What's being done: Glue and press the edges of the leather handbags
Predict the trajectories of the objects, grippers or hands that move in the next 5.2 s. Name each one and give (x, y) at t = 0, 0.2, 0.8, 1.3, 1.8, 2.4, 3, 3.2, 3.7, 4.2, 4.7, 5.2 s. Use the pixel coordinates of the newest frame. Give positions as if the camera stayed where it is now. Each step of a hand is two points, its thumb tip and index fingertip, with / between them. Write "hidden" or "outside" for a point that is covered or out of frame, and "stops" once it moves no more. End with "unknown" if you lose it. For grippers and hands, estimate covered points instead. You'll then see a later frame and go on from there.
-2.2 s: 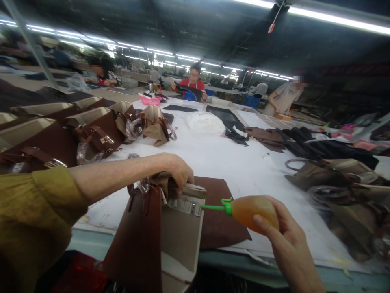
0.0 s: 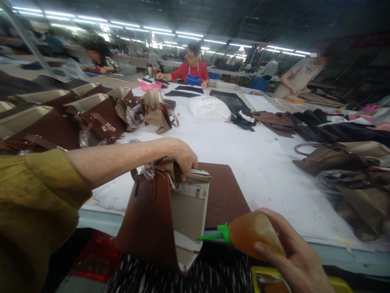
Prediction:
brown leather handbag: (168, 212) (167, 212) (167, 211) (167, 193) (167, 191) (167, 188) (163, 195) (160, 197) (158, 201) (158, 202) (158, 202) (154, 211)
amber glue bottle with green nozzle: (252, 234) (252, 217) (253, 218) (271, 217) (254, 207) (225, 181) (223, 184) (222, 184) (222, 190) (221, 195) (222, 193) (223, 202)
left hand: (182, 179)/(189, 182) (181, 179)/(188, 182) (181, 180)/(189, 181) (177, 160)/(185, 160) unknown
right hand: (256, 239)/(257, 214) (257, 220)/(261, 200) (257, 221)/(261, 202) (278, 216)/(266, 201) (260, 206)/(255, 196) (225, 184)/(233, 173) (223, 184)/(228, 176) (223, 184)/(228, 176) (223, 188)/(227, 181) (224, 194)/(228, 185) (223, 191)/(228, 184) (225, 198)/(228, 193)

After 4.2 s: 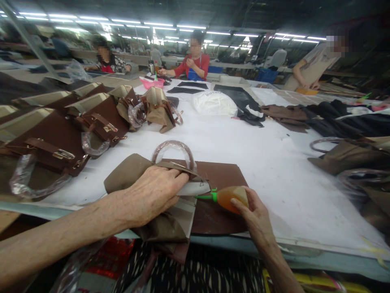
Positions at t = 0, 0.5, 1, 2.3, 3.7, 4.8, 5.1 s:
brown leather handbag: (163, 209) (163, 210) (159, 220) (156, 227) (155, 234) stops
amber glue bottle with green nozzle: (232, 199) (232, 197) (234, 207) (233, 216) (237, 263) (233, 227) (237, 244)
left hand: (175, 194)/(181, 188) (175, 195)/(180, 189) (172, 205)/(182, 197) (168, 214)/(179, 207) stops
right hand: (235, 198)/(239, 188) (234, 195)/(238, 187) (237, 204)/(239, 197) (236, 212)/(238, 205) (242, 259)/(236, 241) (236, 226)/(242, 214) (240, 241)/(238, 230)

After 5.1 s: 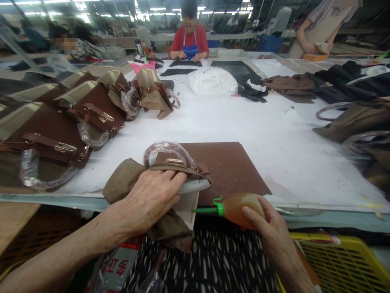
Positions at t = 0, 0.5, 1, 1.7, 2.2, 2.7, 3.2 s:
brown leather handbag: (163, 206) (162, 204) (163, 200) (162, 198) (163, 198) (161, 198) (160, 196)
amber glue bottle with green nozzle: (241, 210) (246, 235) (247, 236) (243, 244) (245, 239) (246, 248) (253, 245)
left hand: (174, 191)/(180, 183) (174, 189)/(181, 180) (174, 187)/(179, 178) (174, 185)/(179, 177) (174, 186)/(179, 178) (174, 184)/(179, 175) (173, 182)/(178, 174)
right hand: (244, 206)/(242, 198) (251, 227)/(243, 219) (251, 225)/(239, 222) (247, 230)/(233, 232) (248, 227)/(236, 228) (250, 234)/(240, 234) (254, 242)/(263, 220)

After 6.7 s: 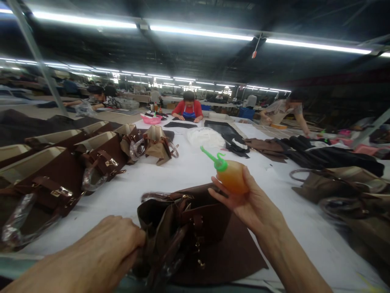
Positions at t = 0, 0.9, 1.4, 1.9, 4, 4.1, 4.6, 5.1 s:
brown leather handbag: (183, 230) (185, 244) (191, 246) (192, 246) (194, 240) (194, 240) (195, 239) (193, 231)
amber glue bottle with green nozzle: (232, 176) (235, 194) (234, 195) (237, 195) (235, 196) (236, 196) (240, 197) (237, 195)
left hand: (140, 249)/(135, 267) (192, 222)/(197, 218) (183, 212)/(193, 217) (190, 224)/(193, 227) (196, 202)/(189, 196) (196, 202)/(189, 195) (187, 198)/(183, 198) (180, 194)/(184, 195)
right hand: (241, 166)/(230, 164) (245, 181)/(228, 177) (247, 181)/(231, 178) (249, 180)/(236, 177) (249, 184)/(237, 179) (249, 183)/(238, 178) (252, 184)/(242, 179) (246, 180)/(235, 178)

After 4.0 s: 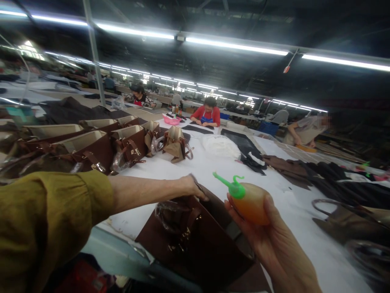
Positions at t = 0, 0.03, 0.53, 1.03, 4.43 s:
brown leather handbag: (201, 236) (201, 236) (203, 235) (201, 227) (154, 249)
amber glue bottle with green nozzle: (250, 203) (250, 203) (254, 205) (252, 202) (253, 237)
left hand: (207, 202)/(201, 195) (208, 202)/(201, 194) (200, 196)/(196, 195) (194, 191)/(197, 193) (192, 221)/(189, 214)
right hand: (266, 192)/(254, 188) (266, 192)/(254, 187) (269, 194)/(259, 189) (263, 190)/(251, 187) (254, 242)/(261, 223)

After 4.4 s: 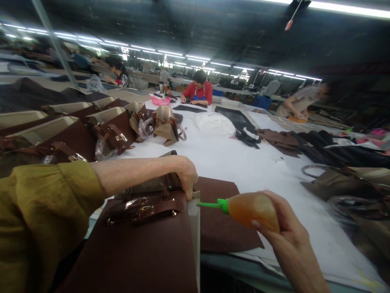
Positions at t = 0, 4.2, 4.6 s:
brown leather handbag: (146, 236) (164, 204) (164, 205)
amber glue bottle with green nozzle: (250, 210) (228, 225) (236, 219)
left hand: (186, 202)/(182, 196) (187, 199)/(184, 186) (186, 181)/(184, 179)
right hand: (252, 216)/(259, 196) (231, 232)/(233, 211) (235, 225)/(240, 205)

